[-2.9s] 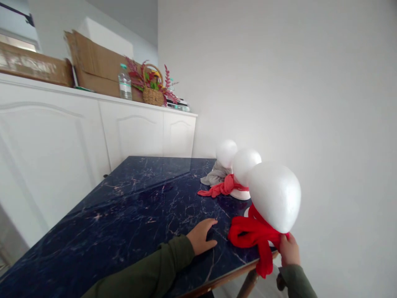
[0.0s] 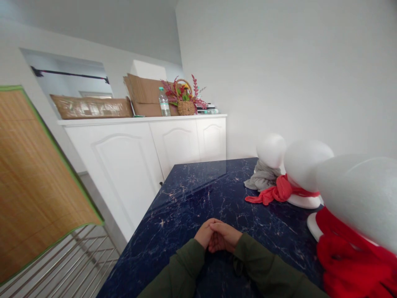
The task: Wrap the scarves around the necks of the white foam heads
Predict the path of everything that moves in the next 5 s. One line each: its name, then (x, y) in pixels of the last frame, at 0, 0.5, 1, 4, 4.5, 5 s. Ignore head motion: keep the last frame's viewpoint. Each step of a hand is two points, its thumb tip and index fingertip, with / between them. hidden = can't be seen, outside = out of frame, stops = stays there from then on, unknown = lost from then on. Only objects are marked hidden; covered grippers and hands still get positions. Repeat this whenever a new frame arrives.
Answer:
white foam head: (359, 203) (359, 203) (359, 203) hidden (267, 182) (222, 177)
deep red scarf: (352, 259) (352, 259) (352, 259) hidden (239, 227) (221, 215)
left hand: (218, 224)/(222, 226) (219, 224)/(222, 226) (218, 224)/(222, 226) (228, 231)/(231, 231) (242, 258)/(231, 219) (225, 218)/(217, 207)

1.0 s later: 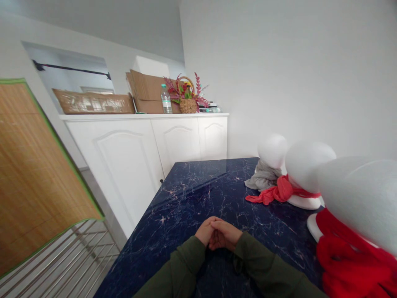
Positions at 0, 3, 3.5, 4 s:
white foam head: (360, 204) hidden (270, 182) (224, 176)
deep red scarf: (352, 260) hidden (240, 225) (222, 213)
left hand: (219, 222)/(222, 224) (229, 229)/(232, 230) (243, 256)/(233, 217) (226, 216)/(218, 206)

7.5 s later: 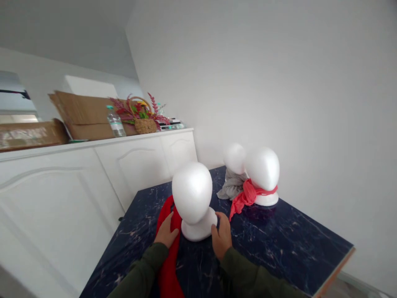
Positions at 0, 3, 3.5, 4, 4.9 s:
white foam head: (194, 199) (126, 205) stops
white foam head: (262, 173) (250, 178) (196, 222) (204, 233) (204, 233)
deep red scarf: (169, 244) outside stops
coral pink scarf: (247, 195) (248, 203) (190, 265) (171, 255) (196, 247)
left hand: (180, 227)/(177, 213) (176, 267)/(179, 253) outside/(191, 248) (161, 253)/(162, 246) (170, 259)/(173, 251)
right hand: (214, 228)/(215, 216) (274, 188)/(275, 189) (228, 227)/(224, 226) unknown

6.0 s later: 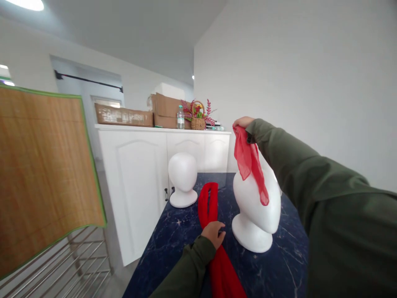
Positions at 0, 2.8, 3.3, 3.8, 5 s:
white foam head: (256, 203) hidden (173, 195) stops
gray scarf: (281, 187) (281, 187) (281, 187) (281, 187) (266, 187)

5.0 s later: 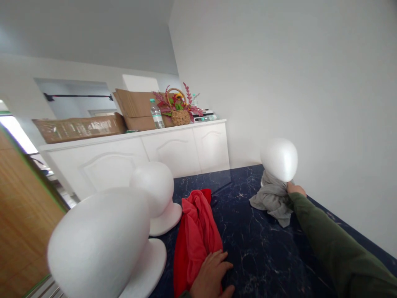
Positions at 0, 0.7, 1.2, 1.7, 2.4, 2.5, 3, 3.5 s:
white foam head: (279, 163) (260, 170) hidden hidden (310, 242) (327, 280) hidden hidden
gray scarf: (273, 199) (278, 205) hidden hidden outside outside outside outside
left hand: (230, 294)/(233, 269) (232, 293)/(235, 270) (232, 294)/(234, 270) (233, 288)/(227, 252) (184, 282)/(194, 280) (170, 261)/(168, 278) (214, 283)/(210, 256) outside/(231, 287)
right hand: (288, 182)/(292, 187) (299, 192)/(295, 195) unknown

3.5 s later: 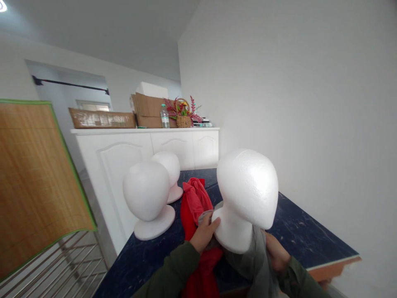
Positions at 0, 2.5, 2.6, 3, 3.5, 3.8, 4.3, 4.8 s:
white foam head: (246, 196) hidden (124, 224) stops
gray scarf: (253, 263) (204, 204) stops
right hand: (254, 229)/(248, 229) (229, 216)/(232, 221) (229, 213)/(232, 218) (236, 202)/(234, 205) (231, 202)/(226, 209) stops

